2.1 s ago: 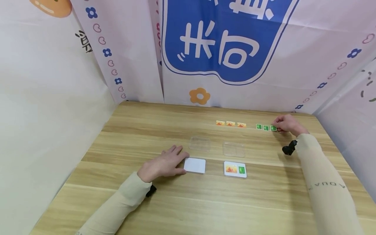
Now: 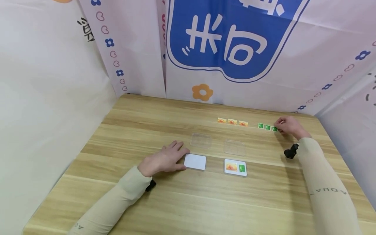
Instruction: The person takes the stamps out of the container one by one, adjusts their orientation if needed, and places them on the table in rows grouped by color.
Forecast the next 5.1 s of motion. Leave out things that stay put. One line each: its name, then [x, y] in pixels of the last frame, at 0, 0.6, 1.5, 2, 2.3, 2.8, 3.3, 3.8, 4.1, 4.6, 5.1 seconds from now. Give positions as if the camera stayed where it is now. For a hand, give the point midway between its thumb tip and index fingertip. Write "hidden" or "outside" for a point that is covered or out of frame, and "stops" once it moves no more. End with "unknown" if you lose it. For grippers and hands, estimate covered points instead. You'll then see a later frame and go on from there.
right hand: [269, 126] [270, 122] [266, 120] [263, 120] [263, 119] [260, 122] [253, 129] [247, 135] [242, 139] [237, 147] [234, 154]

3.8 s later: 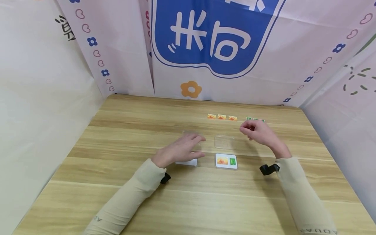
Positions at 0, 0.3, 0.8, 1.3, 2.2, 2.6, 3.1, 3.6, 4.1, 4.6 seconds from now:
left hand: [200, 147] [202, 149] [205, 152] [208, 154] [211, 159] [212, 161] stops
right hand: [235, 130] [231, 133] [226, 142] [224, 149] [220, 157] stops

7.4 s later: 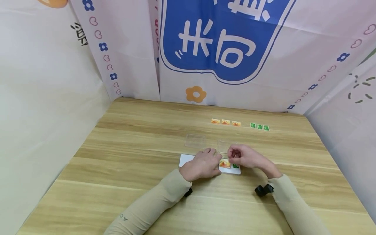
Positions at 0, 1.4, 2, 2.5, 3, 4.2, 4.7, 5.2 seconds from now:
orange and yellow stamp: [225, 164] [231, 142] [230, 132] [227, 125] [225, 120] [214, 118] [209, 118] [208, 118]
right hand: [224, 160] [230, 140] [229, 130] [226, 123] [224, 119] [213, 116] [208, 117] [207, 116]

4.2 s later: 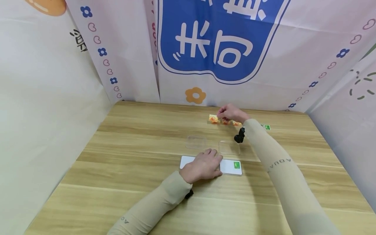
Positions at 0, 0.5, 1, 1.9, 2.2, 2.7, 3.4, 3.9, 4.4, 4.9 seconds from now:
right hand: [212, 117] [208, 118] [206, 117] [205, 119] [205, 120] [205, 119] [206, 118] [208, 118] [211, 118] [216, 120]

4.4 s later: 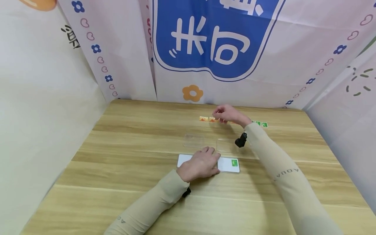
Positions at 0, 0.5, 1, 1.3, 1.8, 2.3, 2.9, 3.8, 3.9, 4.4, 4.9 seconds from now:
right hand: [208, 116] [213, 119] [217, 125] [218, 127] [221, 134] [224, 139] [227, 148] [229, 159] stops

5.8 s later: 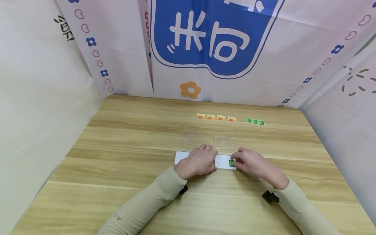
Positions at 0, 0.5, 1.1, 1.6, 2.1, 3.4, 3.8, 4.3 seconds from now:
green stamp: [232, 163] [232, 163] [232, 164] [232, 164] [231, 163] [237, 151] [240, 146] [242, 139]
right hand: [227, 162] [227, 162] [227, 160] [227, 161] [226, 160] [231, 148] [233, 142] [237, 137]

